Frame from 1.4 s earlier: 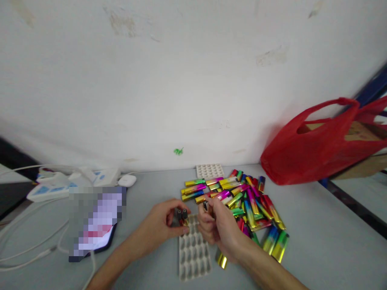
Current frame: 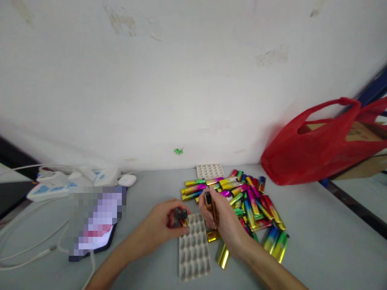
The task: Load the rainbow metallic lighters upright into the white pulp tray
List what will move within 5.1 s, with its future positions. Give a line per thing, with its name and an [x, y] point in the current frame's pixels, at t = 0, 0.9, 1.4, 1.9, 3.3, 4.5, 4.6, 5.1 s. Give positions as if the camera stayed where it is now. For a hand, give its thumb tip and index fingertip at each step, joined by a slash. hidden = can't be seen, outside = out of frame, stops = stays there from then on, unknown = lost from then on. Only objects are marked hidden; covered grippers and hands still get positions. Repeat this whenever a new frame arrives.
red-gold metallic lighter: [212, 207] [201, 206] [190, 214] stops
pink-gold metallic lighter: hidden hidden hidden hidden [216, 191] [209, 195] [211, 194] [210, 201]
right hand: [209, 186]/[203, 209] [191, 204]/[186, 204] [200, 203]/[192, 208] [217, 202]/[214, 201] [213, 195]/[212, 193] [207, 187]/[206, 197] [205, 189]/[207, 196] [208, 187]/[213, 214]

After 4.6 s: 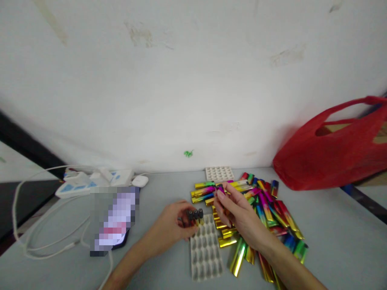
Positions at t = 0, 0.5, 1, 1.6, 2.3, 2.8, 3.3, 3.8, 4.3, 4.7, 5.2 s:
pink-gold metallic lighter: [223, 197] [222, 204] [219, 208] [219, 211] [219, 210] [220, 210] [218, 207] [216, 204] [216, 207] [206, 216] [206, 215]
left hand: [199, 230]/[198, 221] [198, 230]/[198, 220] [198, 230]/[198, 221] [198, 229]/[198, 219] [198, 230]/[198, 220] [198, 229]/[199, 220] [198, 229]/[198, 219] [197, 229]/[198, 219] [198, 228]/[198, 221] [197, 232]/[199, 215] [190, 204]/[189, 204]
right hand: [217, 192]/[218, 198] [219, 190]/[225, 217] [216, 193]/[223, 221] stops

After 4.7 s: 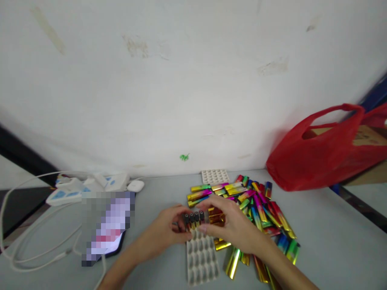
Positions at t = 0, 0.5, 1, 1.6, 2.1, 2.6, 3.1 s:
magenta-gold metallic lighter: hidden hidden [205, 200] [212, 189] [220, 180] [219, 182] [222, 185]
left hand: [193, 236]/[195, 219] [186, 208]/[185, 209] [192, 212]/[193, 199] [193, 211]/[194, 199] [192, 204]/[193, 198] stops
right hand: [198, 225]/[197, 211] [213, 204]/[199, 194] [212, 204]/[204, 197] [217, 193]/[212, 189] [222, 185]/[220, 182] [222, 185]/[220, 182] [223, 181]/[222, 187]

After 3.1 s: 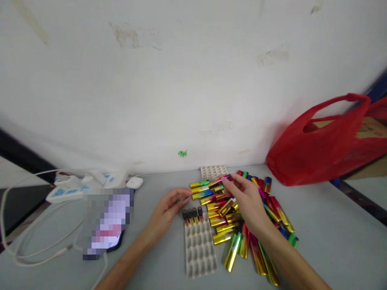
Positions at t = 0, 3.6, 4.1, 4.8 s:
magenta-gold metallic lighter: [220, 180] [228, 188] [228, 190] [223, 194]
left hand: [191, 200]/[192, 196] [253, 244]/[222, 229] [180, 188]/[170, 184] [183, 199]/[177, 192]
right hand: [221, 177]/[220, 183] [222, 179]/[218, 190] [222, 178]/[219, 188] [215, 183]/[216, 190]

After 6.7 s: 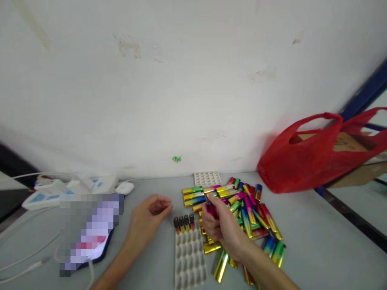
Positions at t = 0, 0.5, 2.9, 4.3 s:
right hand: [206, 194]/[213, 220] [205, 200]/[211, 222] [211, 190]/[202, 207] [197, 209]/[192, 213]

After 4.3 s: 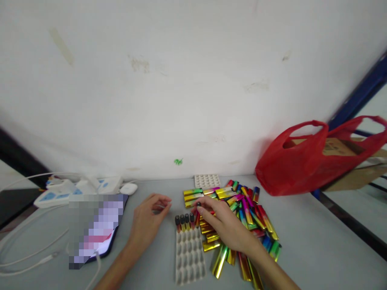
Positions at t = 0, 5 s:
magenta-gold metallic lighter: [204, 208] [197, 218]
left hand: [170, 203]/[170, 202] [168, 218]/[160, 207]
right hand: [198, 207]/[192, 211] [219, 192]/[219, 195]

